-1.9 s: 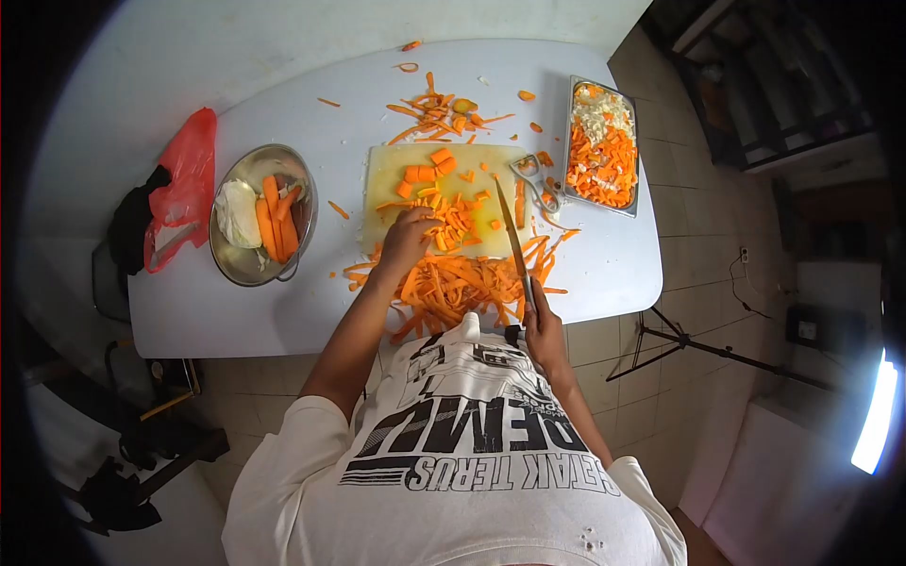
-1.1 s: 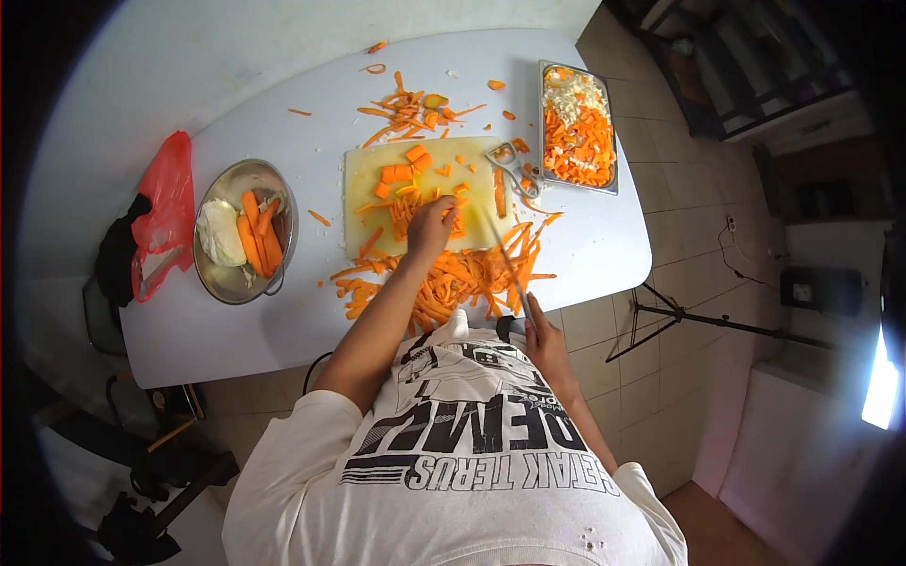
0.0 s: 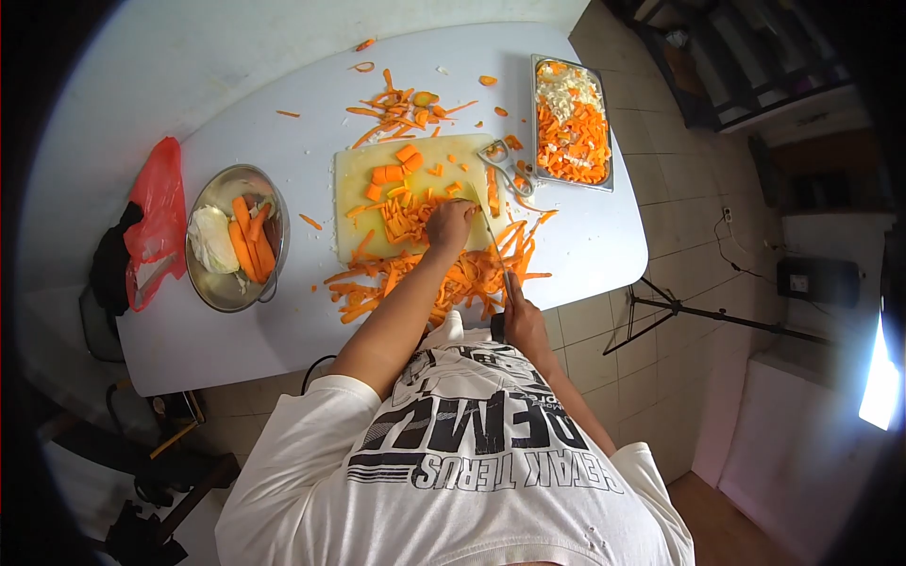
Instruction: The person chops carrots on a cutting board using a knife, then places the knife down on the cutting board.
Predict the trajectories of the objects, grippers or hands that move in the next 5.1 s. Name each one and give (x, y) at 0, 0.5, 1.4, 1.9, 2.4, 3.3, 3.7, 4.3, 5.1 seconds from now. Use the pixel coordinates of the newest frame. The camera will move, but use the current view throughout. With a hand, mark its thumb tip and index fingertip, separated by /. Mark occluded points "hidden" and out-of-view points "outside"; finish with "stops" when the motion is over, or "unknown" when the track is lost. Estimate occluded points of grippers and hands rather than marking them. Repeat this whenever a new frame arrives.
small carrot slice: hidden hidden hidden (425, 197) (424, 188) (472, 209) (474, 209) (473, 209) hidden
left hand: (471, 210)/(473, 207) (387, 202)/(384, 193) (421, 222)/(422, 216) (422, 219)/(422, 212) (429, 193)/(422, 186) (471, 212)/(466, 209) (469, 212)/(466, 213) (468, 211)/(465, 213) (444, 196)/(440, 188)
right hand: (508, 303)/(513, 271) (519, 308)/(524, 279) (521, 298)/(528, 271) (515, 309)/(522, 280) (525, 318)/(530, 288) stops

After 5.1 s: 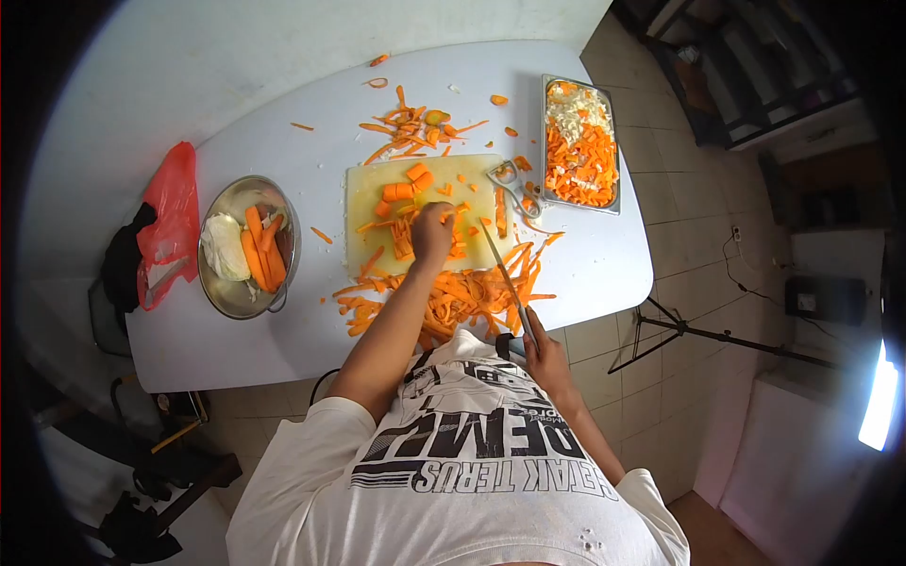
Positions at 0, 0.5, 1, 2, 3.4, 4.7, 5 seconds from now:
kitchen knife: (508, 282) (531, 271) (518, 275) (498, 266) (511, 282) (503, 281) (501, 271)
small carrot slice: (449, 216) (483, 225) (471, 221) (470, 233) stops
left hand: (452, 217)/(448, 208) (488, 229)/(486, 219) (476, 224)/(473, 214) (471, 220)/(461, 212) (478, 237)/(474, 232) stops
right hand: (525, 336)/(531, 306) (540, 324)/(549, 296) (529, 321)/(535, 294) (509, 315)/(516, 285) (528, 335)/(532, 303) (510, 329)/(519, 299) (512, 323)/(520, 294)

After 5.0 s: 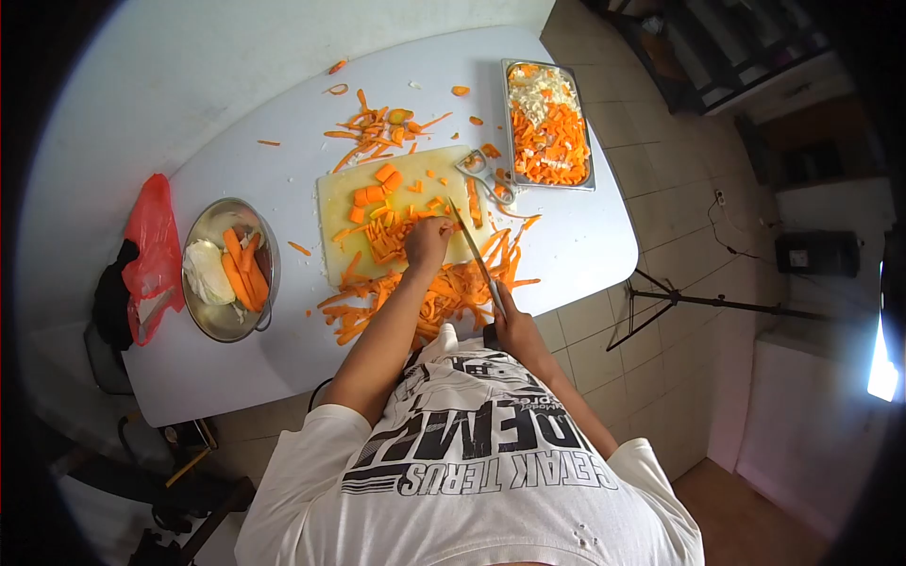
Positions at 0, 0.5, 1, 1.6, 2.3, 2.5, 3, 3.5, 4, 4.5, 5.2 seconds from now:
kitchen knife: (480, 262) (521, 262) (502, 279) (487, 276) (498, 267) (485, 264) (504, 258) (498, 260) (489, 287) (494, 261) (488, 263)
carrot piece: hidden hidden hidden hidden hidden hidden hidden (351, 207) (439, 203) (455, 219) (450, 220)
left hand: (451, 231)/(449, 227) (471, 215)/(474, 209) (420, 203)/(412, 195) (388, 240)/(378, 230) (414, 221)/(405, 211) (375, 237)/(367, 230) (374, 225)/(372, 225) (375, 216)/(368, 206) (443, 209)/(436, 197) (457, 231)/(448, 215) (452, 223)/(443, 217)
right hand: (497, 313)/(502, 282) (530, 318)/(539, 291) (523, 332)/(526, 300) (506, 318)/(506, 286) (517, 318)/(520, 288) (509, 316)/(511, 287) (522, 304)/(525, 277) (516, 305)/(519, 279) (510, 332)/(510, 300) (515, 308)/(517, 278) (511, 312)/(513, 278)

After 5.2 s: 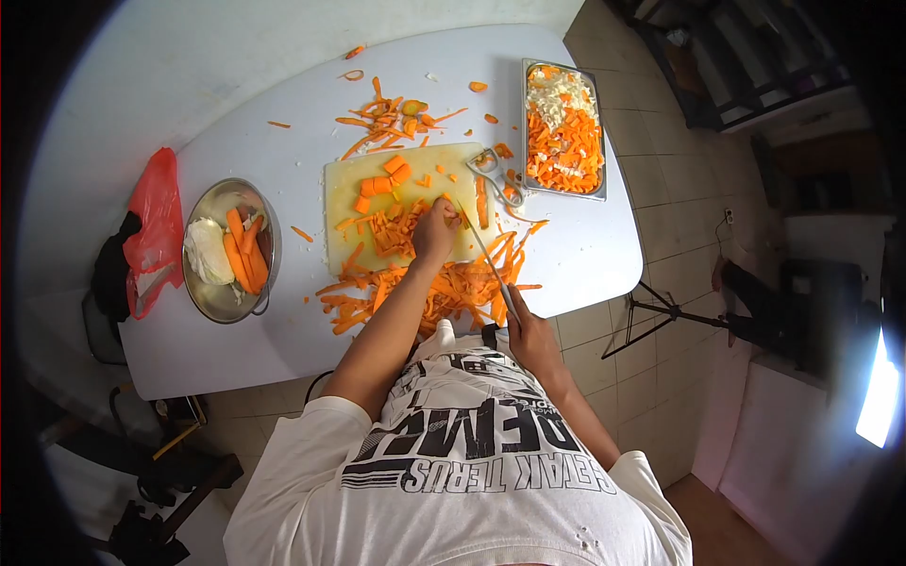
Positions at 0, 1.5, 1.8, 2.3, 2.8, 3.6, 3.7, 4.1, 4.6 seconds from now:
kitchen knife: (491, 266) (485, 270) (494, 283) (489, 269) (500, 266) (504, 264) (501, 262) (498, 264) (505, 285)
left hand: (458, 221)/(449, 214) (474, 203)/(464, 188) (512, 223)/(515, 212) (491, 200)/(495, 189) (434, 236)/(438, 225) (468, 232)/(455, 203) (467, 224)/(457, 196) (461, 220)/(455, 206) (531, 237)/(531, 235)

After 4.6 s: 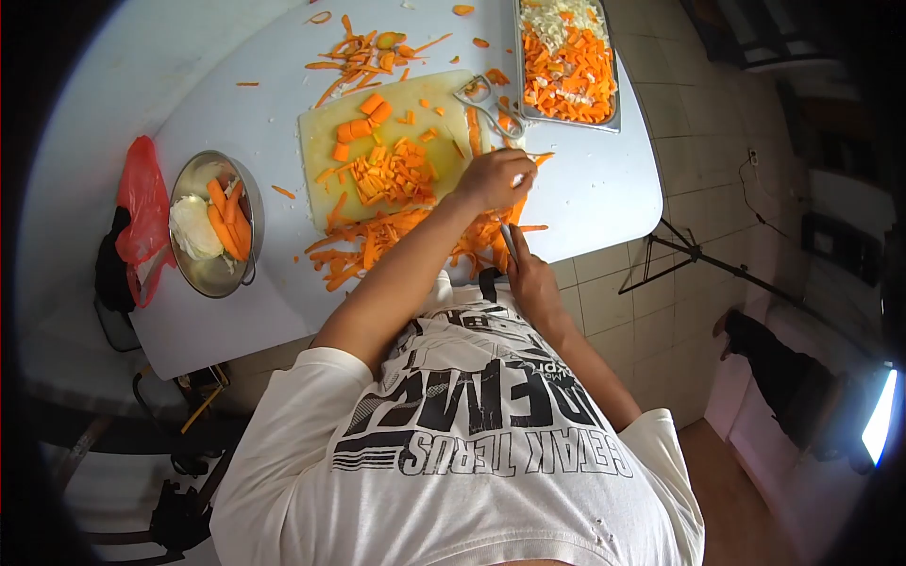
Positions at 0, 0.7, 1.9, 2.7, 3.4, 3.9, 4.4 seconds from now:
kitchen knife: (504, 229) (503, 224) (499, 214) (502, 218) (497, 206) (492, 218) (511, 223)
carrot piece: hidden hidden (420, 157) (445, 162) (444, 152) (401, 156) (449, 156)
left hand: (531, 175)/(531, 172) (525, 162)/(524, 158) (431, 165)/(429, 158) (438, 166)/(442, 152) (445, 161)/(433, 153) (411, 143)/(399, 153) (457, 164)/(440, 166)
right hand: (509, 261)/(517, 225) (508, 261)/(517, 226) (523, 272)/(527, 238) (526, 275)/(529, 244) (522, 270)/(527, 237) (517, 275)/(520, 243) (529, 279)/(533, 250)

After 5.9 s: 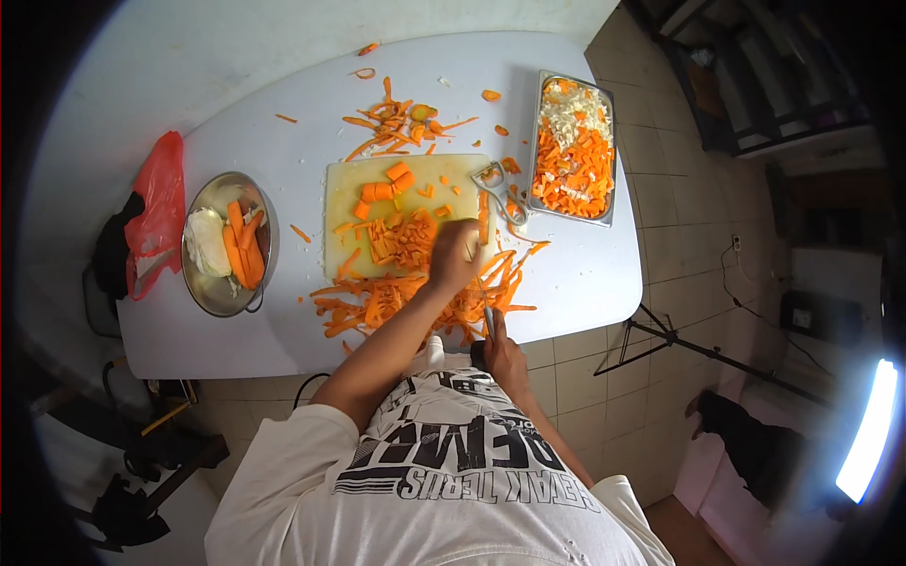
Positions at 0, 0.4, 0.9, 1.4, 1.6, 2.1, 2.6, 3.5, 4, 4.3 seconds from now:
kitchen knife: (483, 293) (486, 305) (485, 300) (480, 281) (478, 283) (510, 275) (512, 283) (490, 289) (485, 290) (480, 289)
carrot stick: hidden hidden hidden hidden hidden (442, 232) (468, 230) (452, 233) stops
left hand: (480, 239)/(479, 224) (517, 264)/(503, 266) (517, 265)/(500, 264) (434, 186)/(439, 196) (437, 210)/(430, 220) (445, 237)/(437, 228) (463, 232)/(466, 224) (454, 239)/(447, 236) stops
right hand: (487, 340)/(501, 310) (485, 341)/(500, 309) (485, 340)/(498, 308) (499, 324)/(489, 314) (498, 331)/(487, 316) (516, 327)/(521, 307) (520, 334)/(528, 315) (506, 340)/(513, 318) (502, 342)/(509, 315) (497, 344)/(507, 315)

